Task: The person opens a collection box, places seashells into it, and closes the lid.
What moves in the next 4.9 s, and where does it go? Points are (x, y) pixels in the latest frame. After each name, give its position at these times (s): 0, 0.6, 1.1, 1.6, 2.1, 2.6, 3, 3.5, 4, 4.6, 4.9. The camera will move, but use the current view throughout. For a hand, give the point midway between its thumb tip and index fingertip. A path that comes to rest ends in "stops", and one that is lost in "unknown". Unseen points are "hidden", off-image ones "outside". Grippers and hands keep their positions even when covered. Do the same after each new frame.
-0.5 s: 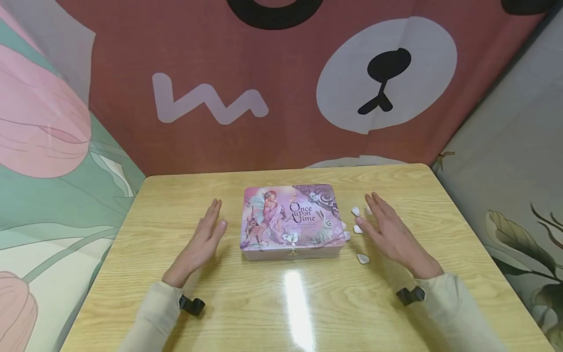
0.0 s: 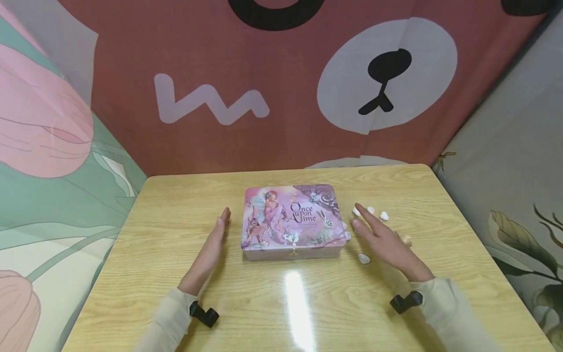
left hand: (225, 212) (235, 216) (242, 219) (246, 222) (247, 222) unknown
right hand: (358, 212) (351, 218) (345, 225) (343, 232) (342, 241) (334, 256) (314, 261) (305, 261) (298, 263) stops

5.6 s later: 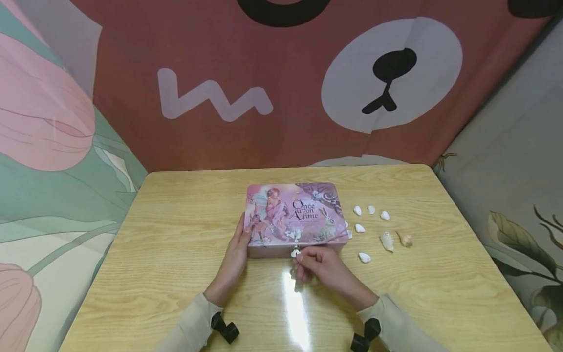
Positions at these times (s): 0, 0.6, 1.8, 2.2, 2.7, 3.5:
right hand: (299, 262) (299, 259) (342, 253) (350, 245) (349, 220) (343, 207)

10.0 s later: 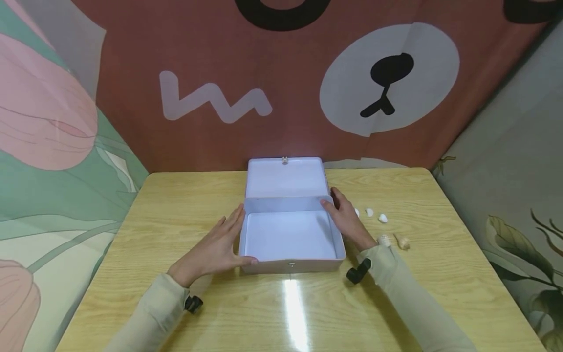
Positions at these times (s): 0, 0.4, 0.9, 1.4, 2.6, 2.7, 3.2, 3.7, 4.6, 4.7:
tan pointed conch shell: (402, 242) (402, 242) hidden hidden (348, 209) (340, 210) (317, 221) (314, 224) (299, 241) (299, 241)
right hand: (331, 192) (353, 194) (388, 209) (407, 238) (348, 206) (340, 207) (323, 217) (322, 220) (371, 211) (375, 212)

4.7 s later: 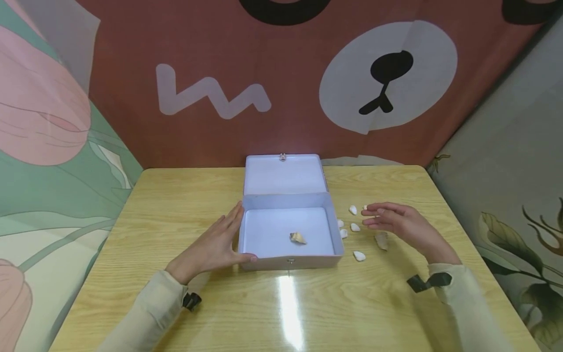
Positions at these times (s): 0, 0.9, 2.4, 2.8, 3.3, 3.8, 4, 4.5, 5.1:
cream ribbed spiral shell: (382, 241) (382, 241) (382, 243) (382, 241) (387, 238) (392, 229) (389, 222) (379, 213) (365, 202)
right hand: (373, 209) (394, 226) (383, 239) (381, 240) (385, 236) (390, 224) (389, 217) (382, 206) (370, 196)

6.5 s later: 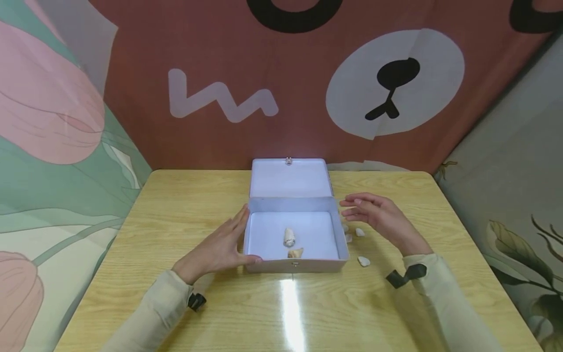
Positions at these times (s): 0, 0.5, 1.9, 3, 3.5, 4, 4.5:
small white seashell: hidden hidden (384, 221) (385, 224) (388, 215) (383, 212) (377, 208)
right hand: (351, 201) (370, 199) (387, 216) (388, 220) (390, 212) (383, 209) (377, 203)

